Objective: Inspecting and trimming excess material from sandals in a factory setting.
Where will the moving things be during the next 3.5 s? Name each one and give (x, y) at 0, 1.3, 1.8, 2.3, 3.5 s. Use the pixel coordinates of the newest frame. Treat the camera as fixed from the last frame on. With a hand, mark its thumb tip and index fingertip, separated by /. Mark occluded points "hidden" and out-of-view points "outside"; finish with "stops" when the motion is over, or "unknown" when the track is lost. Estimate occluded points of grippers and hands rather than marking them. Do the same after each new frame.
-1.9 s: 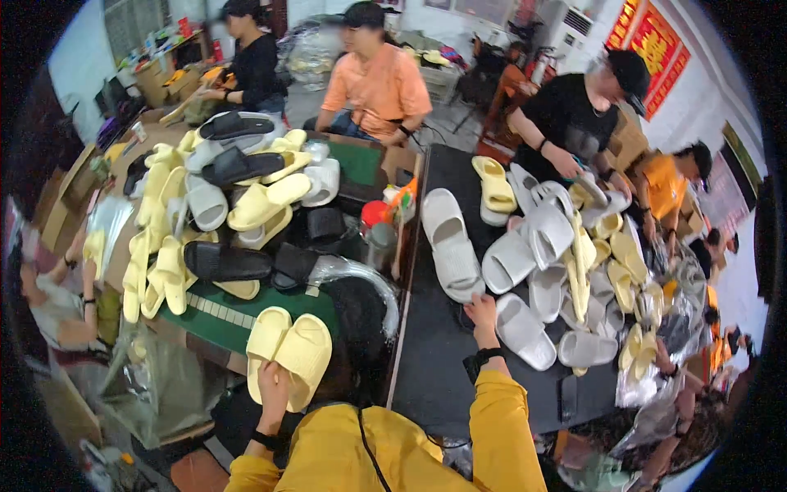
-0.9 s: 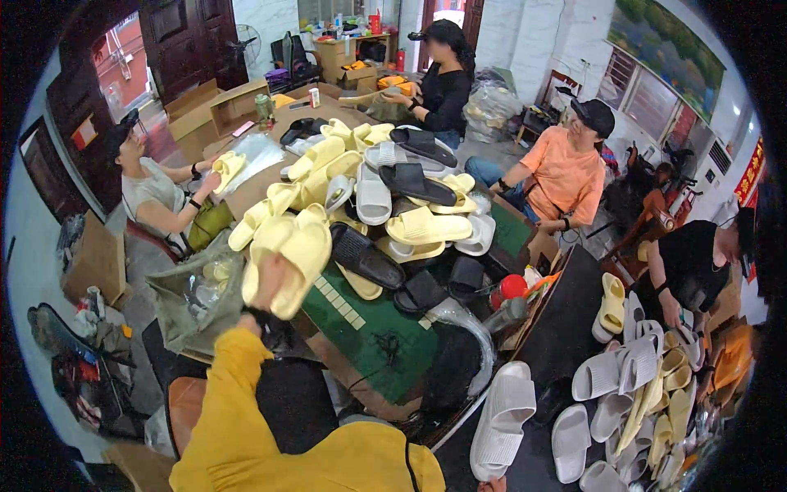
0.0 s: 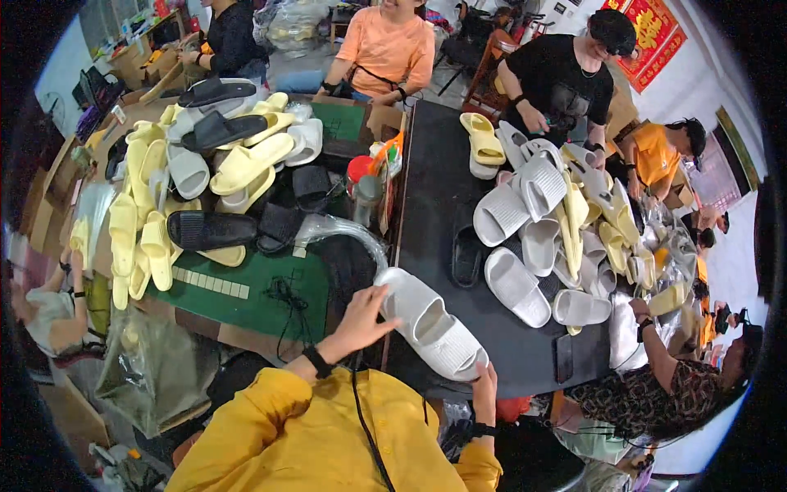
light grey sandal: (433, 326) (409, 304) (407, 306) stops
light grey sandal: (424, 338) (454, 341) (439, 333) (439, 336) (446, 329)
left hand: (395, 320)/(383, 285) (409, 303)/(430, 267) (379, 323)/(384, 289) (383, 324)/(382, 296) (382, 391)/(384, 392)
right hand: (481, 365)/(478, 356) (506, 328)/(514, 317) (453, 354)/(473, 328) (454, 357)/(474, 333) (407, 364)/(404, 356)

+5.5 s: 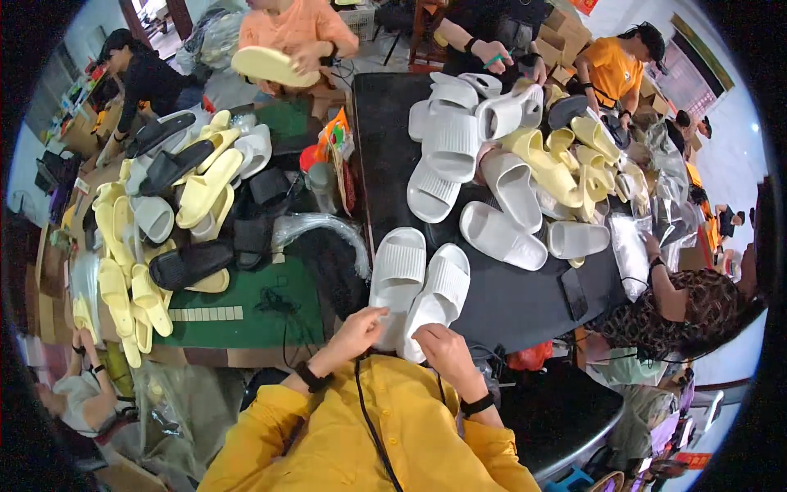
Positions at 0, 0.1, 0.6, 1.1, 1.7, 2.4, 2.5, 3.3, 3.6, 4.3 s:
left hand: (381, 329)/(387, 312) (400, 325)/(395, 295) (424, 314)/(414, 280) (424, 302)/(410, 280) (422, 298)/(408, 289) (425, 297)/(411, 286) (426, 298)/(412, 286) (422, 305)/(416, 292) (412, 285)/(415, 272) (409, 253)/(412, 253)
right hand: (425, 342)/(422, 338) (430, 330)/(427, 325) (433, 314)/(430, 298) (430, 310)/(427, 296) (449, 256)/(448, 241) (430, 237)/(430, 235) (431, 238)/(431, 237) (439, 252)/(439, 251) (433, 261)/(434, 259) (430, 253)/(429, 243)

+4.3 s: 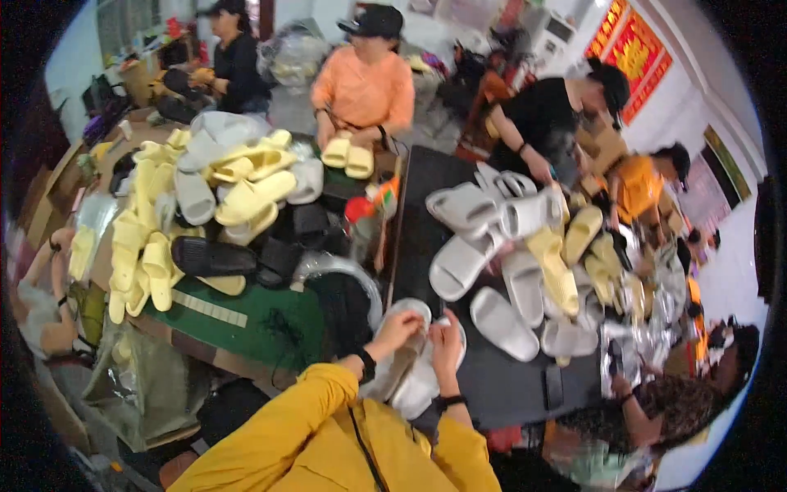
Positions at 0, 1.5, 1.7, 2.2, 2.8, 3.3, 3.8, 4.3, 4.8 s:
light grey sandal: (396, 344) (396, 344) (396, 344) (396, 344) (396, 344) (399, 334) (278, 289) (205, 376) (94, 208)
light grey sandal: (428, 369) (428, 369) (428, 369) (428, 369) (428, 369) (445, 357) (320, 337) (237, 398) (106, 237)
left hand: (421, 323)/(423, 324) (426, 332)/(427, 333) (428, 332)/(427, 335) (429, 331)/(427, 334) (420, 341)/(422, 337) (406, 370)/(413, 364) (266, 327)/(280, 317) (213, 380)/(216, 377) (113, 248)/(110, 243)
right hand: (439, 328)/(441, 319) (431, 337)/(434, 336) (434, 337)/(435, 338) (433, 334)/(435, 336) (447, 333)/(447, 334) (447, 331)/(447, 337) (336, 391)/(323, 366) (374, 382)/(366, 375) (373, 374)/(367, 371)

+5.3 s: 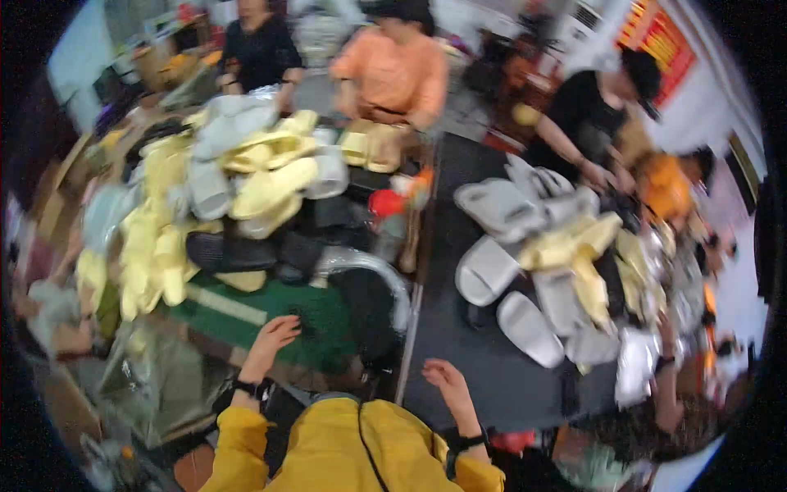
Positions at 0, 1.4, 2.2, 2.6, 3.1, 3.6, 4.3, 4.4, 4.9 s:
light grey sandal: (489, 268) (463, 362) (458, 356) (482, 339) (510, 346) (468, 381) (459, 388) stops
light grey sandal: hidden hidden (451, 394) (450, 401) (412, 362) (433, 342) (439, 353) stops
left hand: (290, 323)/(297, 318) (381, 372)/(383, 364) (434, 407)/(472, 378) (438, 411)/(470, 389) (425, 365)/(409, 335) (446, 359)/(448, 335) (440, 389)/(447, 366) (444, 388)/(450, 367) (405, 341)/(409, 339)
right hand: (434, 373)/(430, 365) (452, 416)/(451, 400) (466, 346)/(482, 315) (496, 328)/(518, 303) (527, 346)/(556, 325) (476, 383)/(507, 362) (464, 402)/(492, 378) stops

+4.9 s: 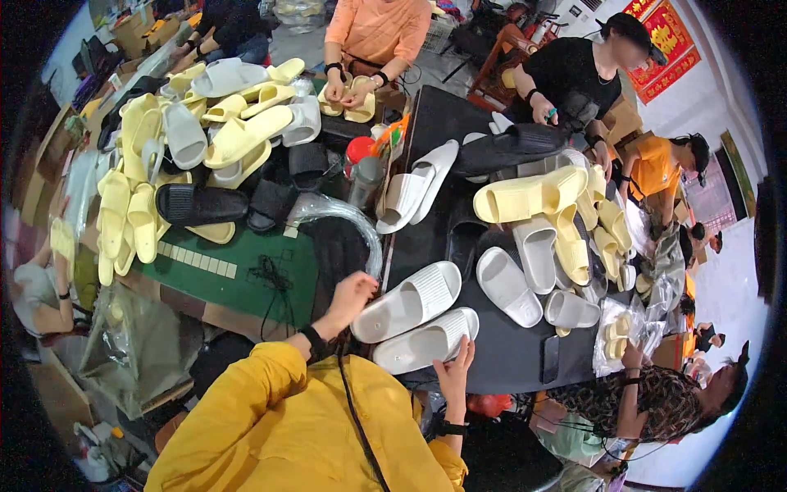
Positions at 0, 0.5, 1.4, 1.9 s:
left hand: (372, 290)/(376, 288) (366, 275)/(360, 273) (371, 305)/(367, 303) (384, 368)/(380, 365)
right hand: (436, 362)/(467, 336) (434, 362)/(467, 336) (446, 361)/(467, 336) (396, 356)/(392, 343)

